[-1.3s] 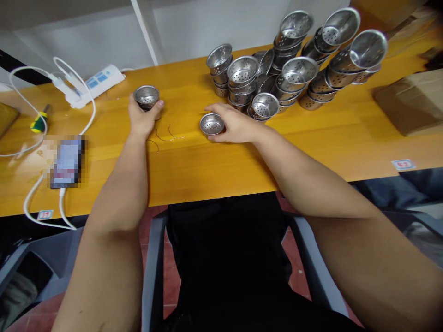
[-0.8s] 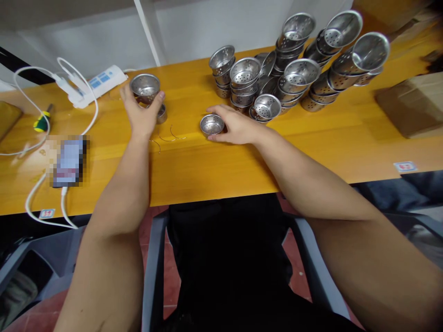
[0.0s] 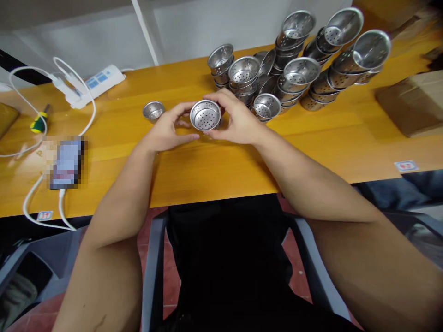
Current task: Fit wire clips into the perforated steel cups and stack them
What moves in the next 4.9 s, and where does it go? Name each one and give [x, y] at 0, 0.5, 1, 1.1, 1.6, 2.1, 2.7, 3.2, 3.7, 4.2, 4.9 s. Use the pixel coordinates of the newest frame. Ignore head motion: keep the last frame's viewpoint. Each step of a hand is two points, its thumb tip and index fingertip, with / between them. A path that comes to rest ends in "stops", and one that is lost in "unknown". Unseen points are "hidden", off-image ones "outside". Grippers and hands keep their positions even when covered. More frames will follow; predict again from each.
perforated steel cup: [206, 115] [206, 109] [208, 106] [208, 108] [207, 108] [210, 104] [207, 105] [204, 109] [200, 104] [198, 111] [197, 118]
thin wire clip: [171, 133] [171, 133] [171, 133] [171, 133] hidden hidden [213, 210] [176, 152] [192, 91] [202, 103] [217, 90]
left hand: [198, 136]/[198, 111] [184, 146]/[184, 148] [180, 134]/[182, 134] [181, 140]/[185, 139] [193, 149]/[192, 149] [196, 151]/[194, 156] [203, 207]/[212, 201] [186, 166]/[180, 165] [200, 102]/[195, 109] [208, 118]/[198, 110] [215, 134]/[193, 105]
right hand: [198, 141]/[195, 101] [197, 132]/[198, 94] [198, 128]/[200, 90] [197, 129]/[200, 91] [196, 128]/[199, 93] [202, 128]/[203, 90] [199, 129]/[201, 91] [198, 135]/[198, 93] [197, 127]/[199, 88] [203, 105]/[200, 109] [222, 82]/[214, 92]

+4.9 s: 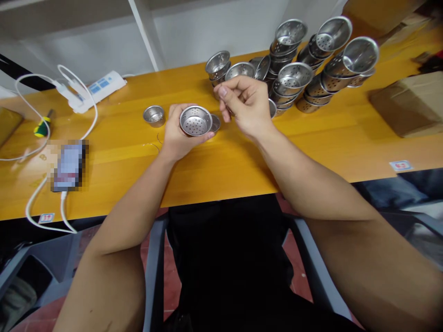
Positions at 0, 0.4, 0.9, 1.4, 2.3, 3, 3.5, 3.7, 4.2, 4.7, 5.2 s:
perforated steel cup: [196, 121] [196, 122] [200, 125] [201, 127] [196, 125] [190, 118] [197, 109] [237, 60] [240, 67] stops
thin wire clip: [215, 94] [204, 110] [206, 112] [204, 115] [201, 127] hidden hidden hidden hidden hidden hidden
left hand: [214, 137]/[193, 109] [216, 135]/[193, 112] [217, 146]/[197, 114] [214, 142]/[201, 117] [210, 142]/[198, 114] [203, 136]/[186, 106] [205, 141]/[185, 100] [206, 126]/[184, 97] [203, 123]/[189, 99] [204, 121]/[192, 104] [206, 132]/[200, 117]
right hand: [219, 87]/[212, 96] [200, 116]/[202, 114] [197, 114]/[205, 115] [196, 112]/[204, 115] [199, 136]/[208, 123] [196, 137]/[200, 119] [197, 128]/[201, 117] [228, 80]/[233, 73] [234, 83]/[239, 75] [233, 83]/[239, 65] [240, 73]/[241, 57]

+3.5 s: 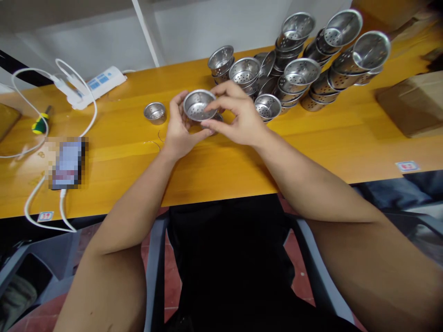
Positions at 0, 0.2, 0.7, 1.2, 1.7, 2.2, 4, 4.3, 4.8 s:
perforated steel cup: [213, 122] [213, 122] [213, 122] [213, 122] [213, 122] [202, 107] [203, 113] [202, 115] [198, 125]
perforated steel cup: [200, 106] [243, 54] [245, 62] stops
thin wire clip: hidden hidden hidden hidden hidden hidden [194, 160] [206, 156] [212, 188]
left hand: [208, 139]/[187, 96] [209, 123]/[186, 94] [206, 120]/[191, 95] [206, 118]/[194, 101] [208, 130]/[202, 114] [200, 120]/[198, 115] [186, 159]/[192, 162] [214, 197]/[203, 164] [198, 208]/[213, 204]
right hand: [200, 125]/[204, 114] [233, 76]/[239, 67] [238, 79]/[244, 70] [238, 79]/[245, 60] [247, 67]/[248, 50] [204, 121]/[202, 106] [204, 125]/[209, 121] [204, 125]/[208, 123] [207, 134]/[203, 132]

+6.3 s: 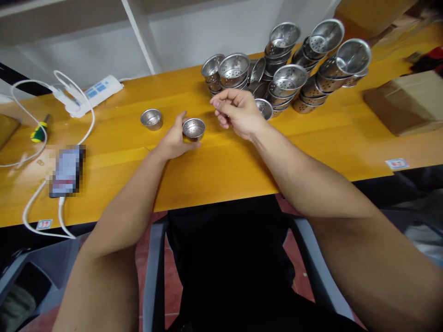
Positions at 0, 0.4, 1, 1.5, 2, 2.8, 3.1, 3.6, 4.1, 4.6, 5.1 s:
thin wire clip: [211, 101] [212, 99] [204, 112] [203, 117] [202, 120] [199, 130] [199, 132] hidden hidden hidden hidden
left hand: [203, 147]/[189, 111] [205, 139]/[188, 112] [213, 139]/[199, 110] [209, 141]/[196, 115] [213, 149]/[197, 117] [208, 145]/[194, 124] [210, 144]/[196, 124] [208, 140]/[192, 119] [206, 135]/[190, 115] [203, 141]/[191, 123] [198, 138]/[188, 116]
right hand: [206, 101]/[214, 105] [204, 100]/[212, 104] [195, 116]/[203, 113] [196, 123]/[204, 119] [196, 123]/[201, 121] [194, 135]/[203, 131] [195, 140]/[203, 133] [197, 134]/[198, 121] [196, 142]/[194, 133] [192, 143]/[195, 140] [196, 148]/[195, 145]

